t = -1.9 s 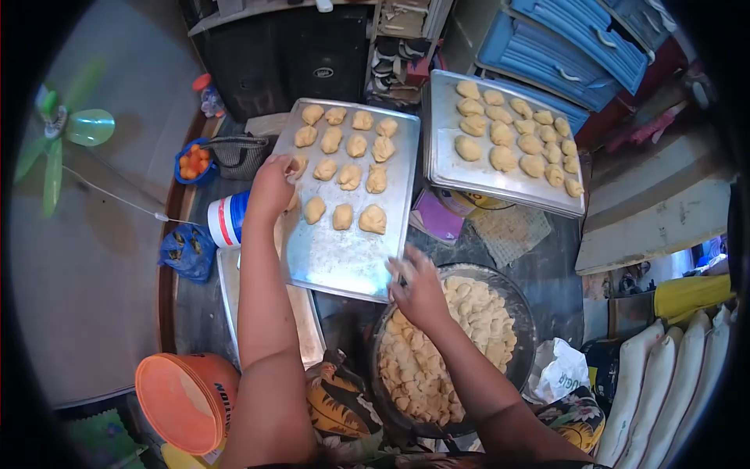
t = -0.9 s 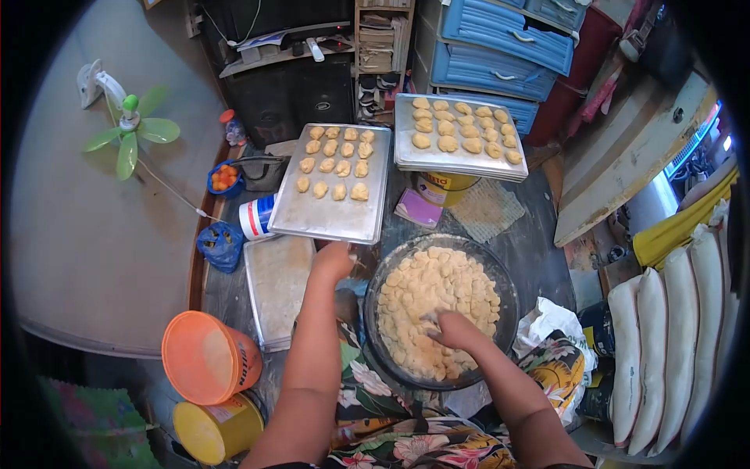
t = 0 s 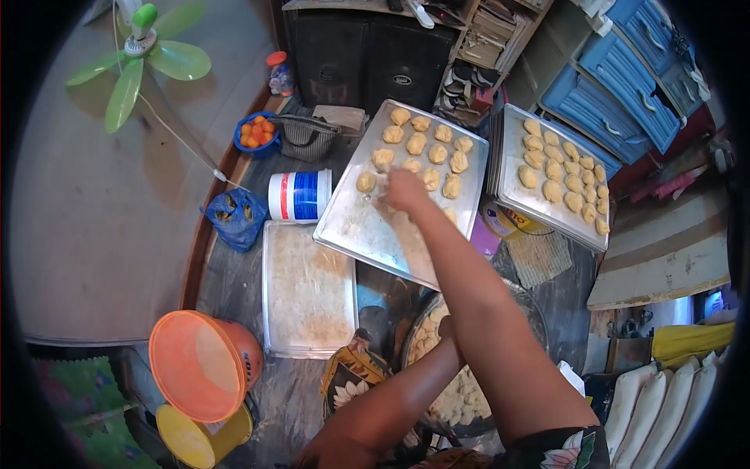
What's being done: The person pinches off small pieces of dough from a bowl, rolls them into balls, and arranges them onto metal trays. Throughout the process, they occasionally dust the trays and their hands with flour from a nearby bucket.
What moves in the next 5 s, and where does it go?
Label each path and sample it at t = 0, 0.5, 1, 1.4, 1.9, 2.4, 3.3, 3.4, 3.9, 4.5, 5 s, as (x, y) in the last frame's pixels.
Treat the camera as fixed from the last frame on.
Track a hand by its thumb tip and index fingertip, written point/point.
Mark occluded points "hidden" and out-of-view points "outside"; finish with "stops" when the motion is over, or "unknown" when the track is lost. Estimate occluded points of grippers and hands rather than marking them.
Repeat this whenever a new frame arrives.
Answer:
left hand: (483, 341)/(480, 335) (485, 350)/(483, 336) (451, 361)/(454, 350) (457, 355)/(459, 342) (466, 342)/(463, 333) (453, 336)/(452, 331) (456, 330)/(451, 325) (444, 323)/(438, 316) (459, 335)/(444, 328) (478, 336)/(464, 323) (490, 337)/(479, 331)
right hand: (380, 199)/(387, 180) (424, 218)/(422, 186) (391, 271)/(371, 248) (392, 263)/(378, 240) (462, 245)/(472, 242) (448, 266)/(457, 265) (428, 221)/(432, 208) (471, 267)/(470, 241) outside (525, 444)/(530, 435) (476, 355)/(491, 338)

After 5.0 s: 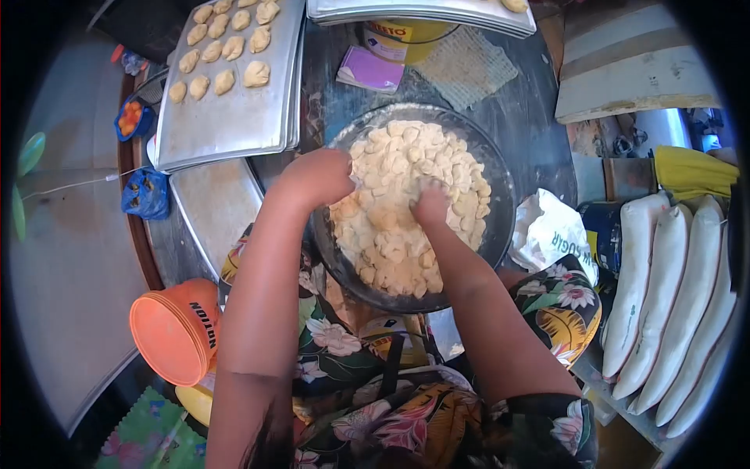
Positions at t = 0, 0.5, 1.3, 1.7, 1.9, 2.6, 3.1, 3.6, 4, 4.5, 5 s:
left hand: (352, 185)/(339, 181) (426, 194)/(416, 174) (422, 170)/(407, 142) (379, 182)/(366, 154) (369, 187)/(355, 156) (378, 279)/(369, 246) (419, 253)/(424, 235) (376, 228)/(369, 206) (360, 189)/(358, 165) (349, 183)/(350, 162) (154, 294)/(150, 283)
right hand: (409, 206)/(421, 180) (421, 198)/(419, 170) (404, 200)/(413, 178) (367, 282)/(359, 264) (380, 271)/(375, 249) (430, 265)/(424, 250) (439, 254)/(437, 237) (454, 218)/(464, 201) (376, 171)/(398, 152) (396, 202)/(406, 178) (149, 336)/(138, 313)

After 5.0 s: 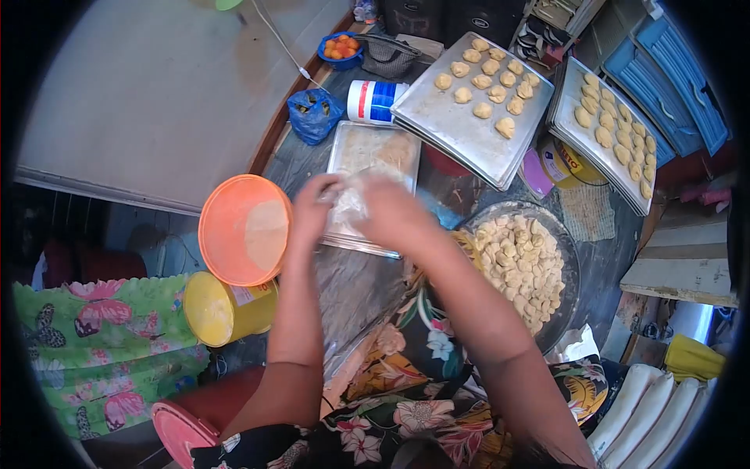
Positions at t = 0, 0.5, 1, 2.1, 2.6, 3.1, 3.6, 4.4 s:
left hand: (335, 190)/(337, 180) (298, 238)/(295, 241) (289, 236)/(291, 242) (543, 228)/(535, 238) (563, 245)/(552, 230) (534, 232)/(527, 219) (534, 237)/(527, 223) (569, 250)/(562, 253)
right hand: (351, 216)/(356, 191) (326, 255)/(324, 249) (324, 255)/(321, 245) (548, 306)/(544, 287) (545, 252)/(543, 246) (485, 236)/(490, 234) (516, 238)/(530, 231) (586, 262)/(581, 256)

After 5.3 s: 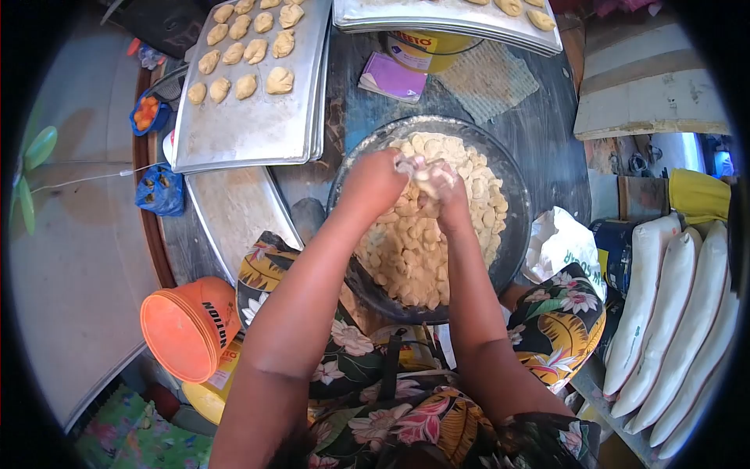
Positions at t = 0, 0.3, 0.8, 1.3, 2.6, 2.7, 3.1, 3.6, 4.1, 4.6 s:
left hand: (413, 167)/(398, 157) (397, 180)/(380, 164) (395, 186)/(378, 170) (431, 180)/(409, 169) (400, 154)/(399, 155) (398, 154)/(402, 155) (426, 187)/(423, 170) (398, 156)/(399, 156) (397, 156)/(399, 148) (340, 134)/(338, 121)
right hand: (430, 173)/(422, 169) (410, 222)/(418, 211) (405, 209)/(409, 183) (431, 184)/(425, 177) (430, 191)/(433, 160) (446, 182)/(444, 162) (430, 171)/(417, 163) (399, 254)/(402, 247) (391, 280)/(382, 268) (412, 204)/(397, 191)

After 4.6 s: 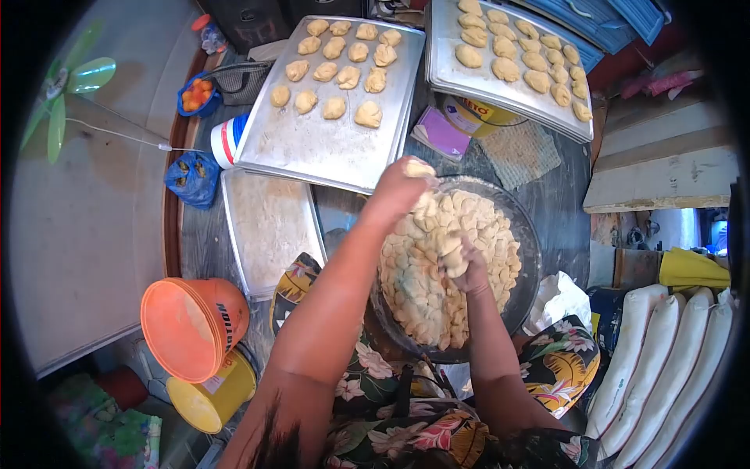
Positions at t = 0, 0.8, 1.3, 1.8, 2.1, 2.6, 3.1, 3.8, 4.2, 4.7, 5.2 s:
large dough lump: (418, 174) (251, 143) (273, 124) (270, 127) (268, 130) (268, 130) (268, 130) (274, 125) (270, 126) (272, 120) (272, 128)
small dough ball: hidden hidden hidden (281, 126) (306, 123) (298, 119) (310, 124) (300, 129) stops
round dough ball: hidden hidden hidden (298, 123) (279, 114) (290, 124) (290, 124) (290, 124) (297, 130) (310, 139) (319, 145)
oblong dough piece: hidden hidden hidden hidden hidden (330, 147) (351, 148) (348, 140) (348, 140) (348, 140) (348, 148)
left hand: (433, 182)/(430, 170) (257, 152)/(252, 136) (274, 149)/(274, 139) (279, 133)/(285, 117) (310, 131)/(314, 118) (310, 116)/(302, 116) (323, 120)/(311, 123) (284, 131)/(276, 121) (269, 135)/(261, 125) (269, 122)/(259, 122) (305, 134)/(302, 126)
right hand: (466, 251)/(452, 238) (289, 142)/(302, 118) (299, 140)/(305, 127) (318, 146)/(319, 132) (320, 142)/(323, 114) (337, 158)/(344, 145) (352, 161)/(349, 146) (370, 170)/(375, 150) (308, 149)/(309, 134) (286, 144)/(285, 120) (347, 167)/(349, 149)

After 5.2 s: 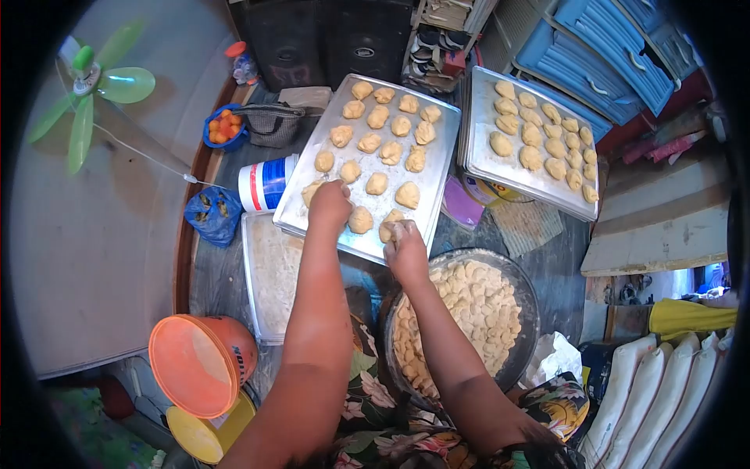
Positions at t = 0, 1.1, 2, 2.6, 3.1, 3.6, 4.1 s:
empty metal baking tray: (279, 277) (279, 277) (277, 279) (246, 355) (217, 273) (364, 168) (369, 171)
left hand: (349, 206)/(346, 196) (274, 204)/(267, 192) (288, 330)/(290, 329) (236, 381)/(238, 381) (229, 342)/(216, 322) (329, 229)/(331, 227) (323, 233)/(328, 239)
right hand: (388, 245)/(390, 228) (277, 240)/(280, 197) (267, 336)/(260, 325) (306, 320)/(318, 320) (317, 270)/(320, 240) (428, 202)/(439, 186) (429, 219)/(445, 199)

